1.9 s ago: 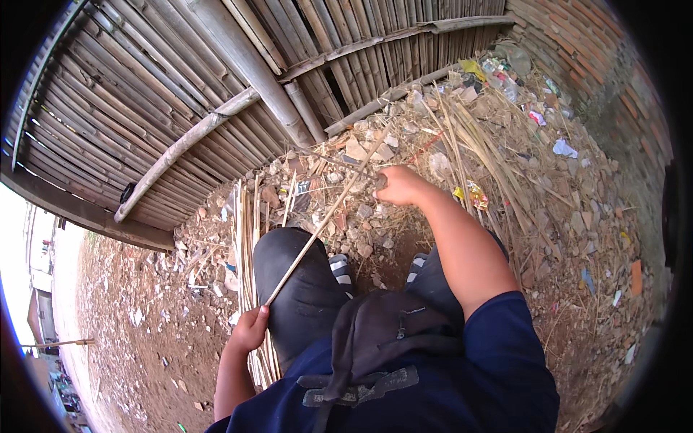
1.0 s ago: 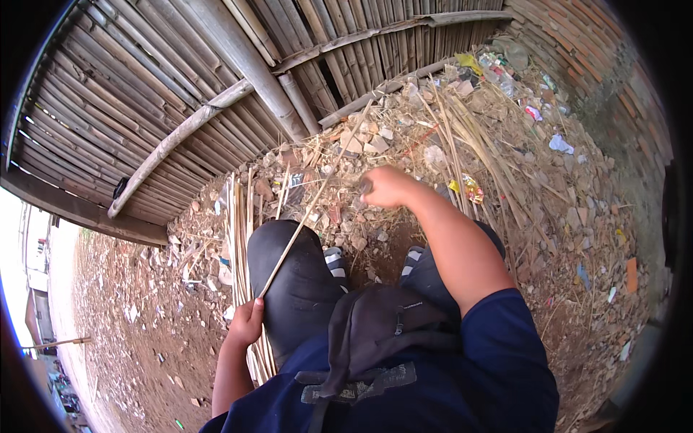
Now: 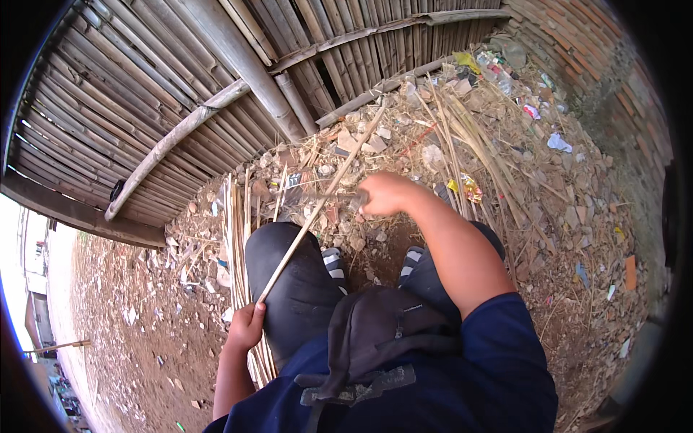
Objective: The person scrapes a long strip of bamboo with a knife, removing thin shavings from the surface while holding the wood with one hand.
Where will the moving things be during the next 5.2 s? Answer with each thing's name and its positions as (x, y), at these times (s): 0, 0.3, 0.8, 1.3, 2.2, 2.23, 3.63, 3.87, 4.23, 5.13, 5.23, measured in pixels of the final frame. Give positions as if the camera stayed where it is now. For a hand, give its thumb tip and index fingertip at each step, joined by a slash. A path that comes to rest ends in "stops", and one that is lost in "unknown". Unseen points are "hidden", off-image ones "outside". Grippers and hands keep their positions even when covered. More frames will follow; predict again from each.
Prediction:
long knife with wooden handle: (325, 198) (326, 173) (395, 124) (432, 93) (417, 87) (422, 89) (506, 268) (498, 278) (476, 276) (470, 279) (470, 279)
long thin bamboo strip: (309, 222) (307, 225) (294, 237) (227, 271) hidden hidden hidden hidden hidden hidden hidden
left hand: (263, 303)/(260, 318) (264, 304)/(259, 317) (252, 307)/(248, 318) (226, 333)/(228, 343) (257, 338)/(237, 339) (255, 338)/(236, 338) (245, 327)/(228, 332) (244, 324)/(227, 327) (239, 319)/(232, 316) (248, 321)/(249, 326) (248, 322)/(250, 328)
right hand: (368, 208)/(369, 199) (369, 200)/(374, 191) (406, 147)/(418, 142) (422, 132)/(429, 135) (421, 128)/(435, 128) (425, 130)/(439, 129) (495, 266)/(504, 263) (484, 287)/(493, 283) (472, 288)/(475, 286) (466, 296)/(471, 294) (468, 296)/(472, 293)

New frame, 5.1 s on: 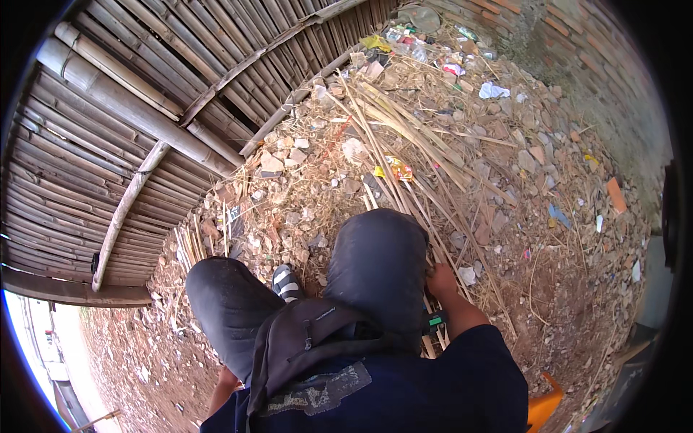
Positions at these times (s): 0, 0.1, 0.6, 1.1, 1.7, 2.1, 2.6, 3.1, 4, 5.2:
long knife with wooden handle: (428, 258) (428, 257) (431, 255) (440, 250) (477, 231) (487, 241) (440, 267) (384, 290) (238, 146) (257, 154)
long thin bamboo strip: hidden hidden hidden (424, 218) (454, 194) (437, 193) (324, 187) (235, 264) (217, 230) (220, 246)
left hand: (229, 350)/(235, 355) (230, 352)/(236, 357) (232, 355)/(240, 361) (234, 356)/(243, 361) (196, 323)/(206, 319) (176, 258)/(187, 249) (219, 253)/(184, 217) (209, 250)/(205, 238) (213, 336)/(213, 346) (216, 335)/(216, 347)
right hand: (428, 276)/(434, 272) (430, 275)/(435, 270) (428, 276)/(437, 268) (446, 273)/(452, 263) (496, 268)/(498, 258) (505, 287)/(509, 274) (480, 331)/(483, 288) (447, 354)/(439, 288) (289, 176)/(302, 146) (240, 185)/(247, 186)

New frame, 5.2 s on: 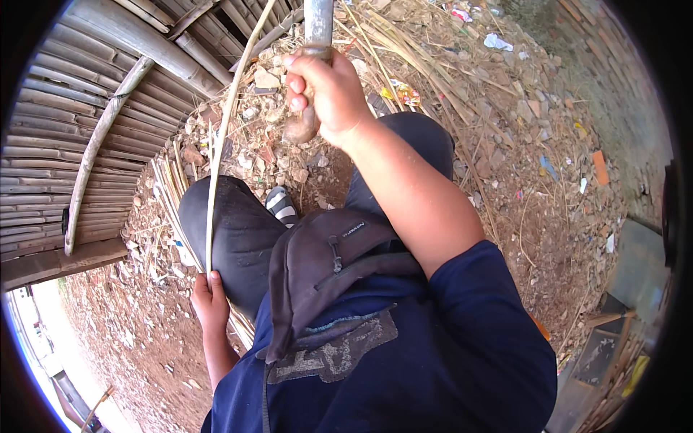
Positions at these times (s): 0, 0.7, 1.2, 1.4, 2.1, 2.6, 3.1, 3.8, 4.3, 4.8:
long knife with wooden handle: (317, 27) (285, 97) (274, 23) (279, 23) (233, 105) (235, 139) (235, 137) (237, 86) (252, 90) (234, 122)
long thin bamboo strip: (215, 162) (215, 177) (218, 164) (225, 154) (233, 145) (232, 150) (239, 153) (232, 135) (235, 142) (241, 167)
left hand: (213, 272)/(213, 288) (214, 271)/(215, 286) (215, 271)/(215, 287) (217, 272)/(216, 287) (216, 271)/(217, 287) (214, 270)/(217, 287) (217, 268)/(218, 286) (211, 269)/(216, 285) (209, 268)/(212, 285) (222, 291)/(230, 308)
right hand: (287, 60)/(292, 64) (255, 166)/(268, 162) (260, 67)/(279, 68) (287, 55)/(298, 50) (283, 109)/(281, 94) (289, 128)/(285, 116) (291, 126)/(292, 118) (294, 93)/(294, 80) (299, 104)/(303, 90) (293, 117)/(292, 110)

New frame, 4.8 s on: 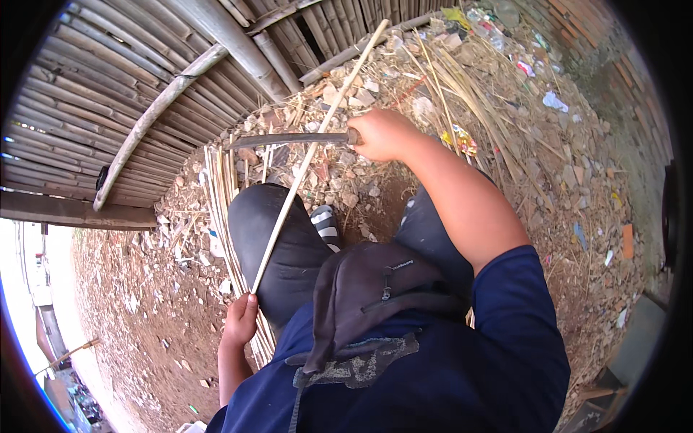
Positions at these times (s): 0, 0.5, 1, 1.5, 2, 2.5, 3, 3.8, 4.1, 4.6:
long knife with wooden handle: (303, 137) (316, 121) (301, 153) (295, 179) (298, 174) (308, 140) (366, 60) (498, 7) (305, 147) (304, 157)
long thin bamboo strip: (298, 181) (286, 173) (289, 181) (286, 195) (288, 193) (292, 190) (284, 161) (286, 160) (295, 172) (302, 179)
left hand: (252, 294)/(254, 311) (246, 287)/(254, 310) (251, 291)/(249, 304) (251, 286)/(248, 299) (252, 285)/(249, 297) (251, 285)/(247, 297) (248, 282)/(250, 291) (256, 292)/(250, 302) stops
right hand: (361, 147)/(361, 140) (360, 139)/(363, 129) (359, 157)/(360, 151) (354, 171)/(349, 165) (360, 167)/(355, 161) (366, 157)/(362, 153) (368, 104)/(373, 105) (466, 21)/(472, 50) (364, 154)/(364, 145) (361, 156)/(361, 149)

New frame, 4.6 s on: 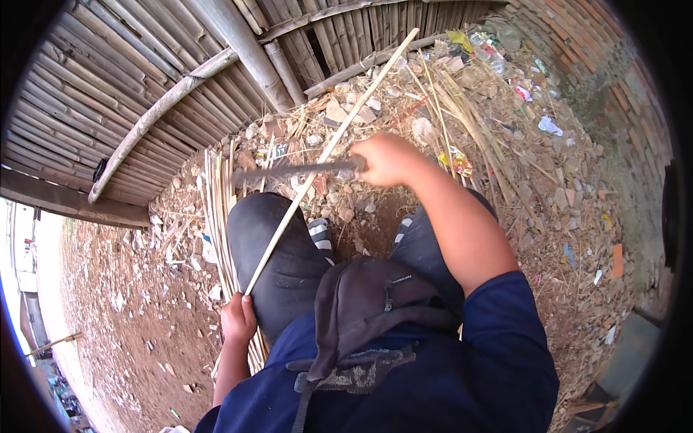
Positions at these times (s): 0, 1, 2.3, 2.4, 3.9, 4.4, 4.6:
long knife with wooden handle: (311, 168) (342, 129) (413, 77) (412, 76) (311, 159) (302, 179) (335, 129)
long thin bamboo strip: (304, 189) (304, 196) (310, 200) (311, 200) (282, 211) (274, 243) (276, 240)
left hand: (247, 293)/(245, 306) (246, 289)/(242, 301) (239, 303)/(232, 312) (243, 302)/(235, 311) (256, 285)/(251, 295) stops
right hand: (366, 172)/(367, 166) (380, 157)/(377, 151) (387, 100)/(387, 107) (386, 101)/(385, 108) (365, 174)/(362, 160) (353, 185)/(352, 172) (362, 162)/(366, 153)

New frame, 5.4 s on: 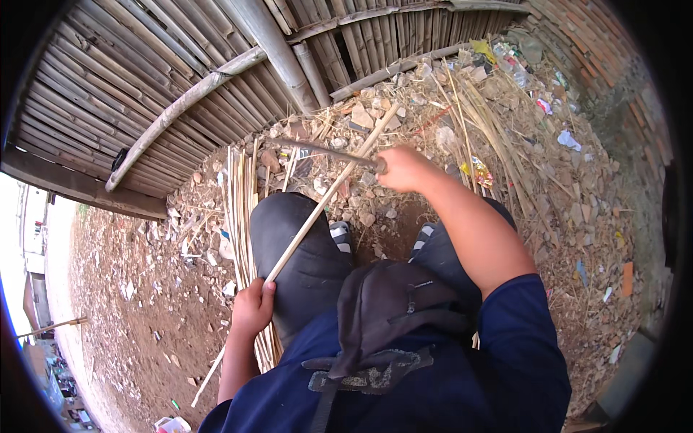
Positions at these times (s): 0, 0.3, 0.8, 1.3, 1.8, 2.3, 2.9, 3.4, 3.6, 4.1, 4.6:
long knife with wooden handle: (336, 154) (365, 130) (353, 147) (326, 161) (317, 173) (336, 162) (327, 165) (312, 184) (337, 149) (324, 168) (323, 176)
right hand: (383, 176)/(384, 173) (392, 162)/(397, 156) (382, 171)/(384, 166) (377, 182)/(378, 172) (366, 189)/(370, 173) (377, 184)/(378, 180) (377, 179)/(377, 174) (371, 190)/(368, 182) (382, 176)/(380, 169) (373, 182)/(374, 176) (371, 186)/(374, 180)

